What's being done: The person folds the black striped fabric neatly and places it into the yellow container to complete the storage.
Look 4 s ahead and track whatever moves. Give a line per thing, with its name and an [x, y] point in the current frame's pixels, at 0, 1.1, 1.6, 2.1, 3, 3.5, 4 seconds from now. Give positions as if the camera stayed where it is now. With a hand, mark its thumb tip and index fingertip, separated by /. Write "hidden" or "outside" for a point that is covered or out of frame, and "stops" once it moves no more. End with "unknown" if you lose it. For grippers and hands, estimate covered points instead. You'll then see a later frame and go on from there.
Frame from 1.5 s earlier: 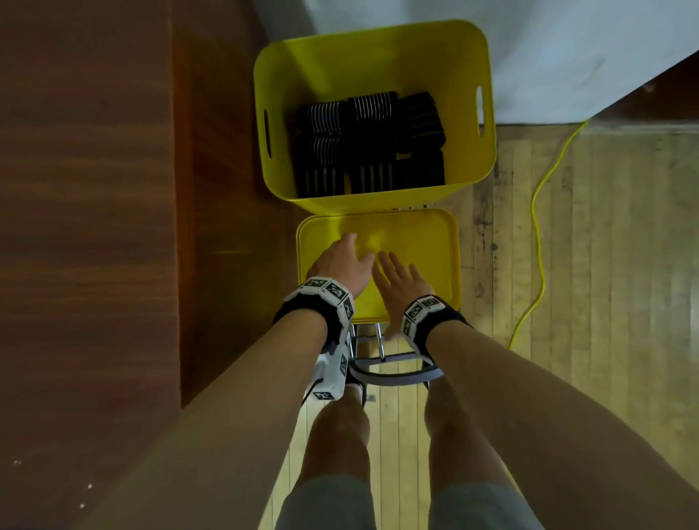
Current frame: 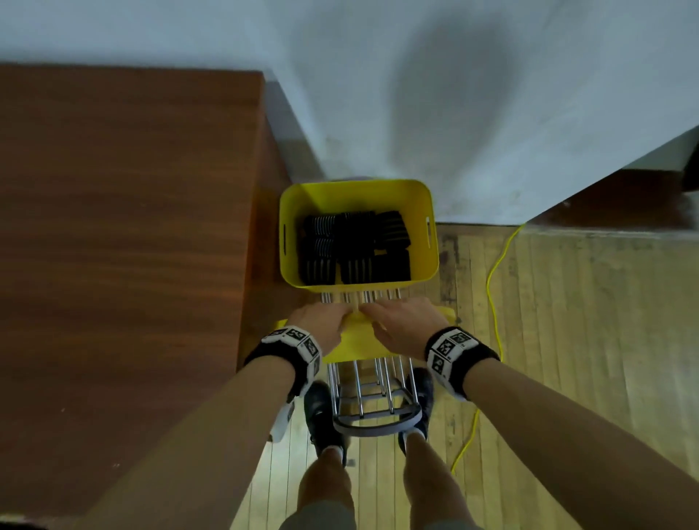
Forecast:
yellow plastic lid: [364, 333] [374, 234] [367, 227] stops
left hand: [341, 318]/[348, 315] [306, 197]/[278, 191] [295, 211]/[282, 205] [290, 216]/[283, 207] [290, 229]/[289, 236] [298, 242]/[283, 254] [339, 244]/[305, 218]
right hand: [376, 320]/[367, 304] [413, 189]/[408, 184] [413, 185]/[406, 182] [409, 181]/[404, 180] [393, 200]/[408, 178] [374, 242]/[394, 218] [387, 223]/[411, 199]

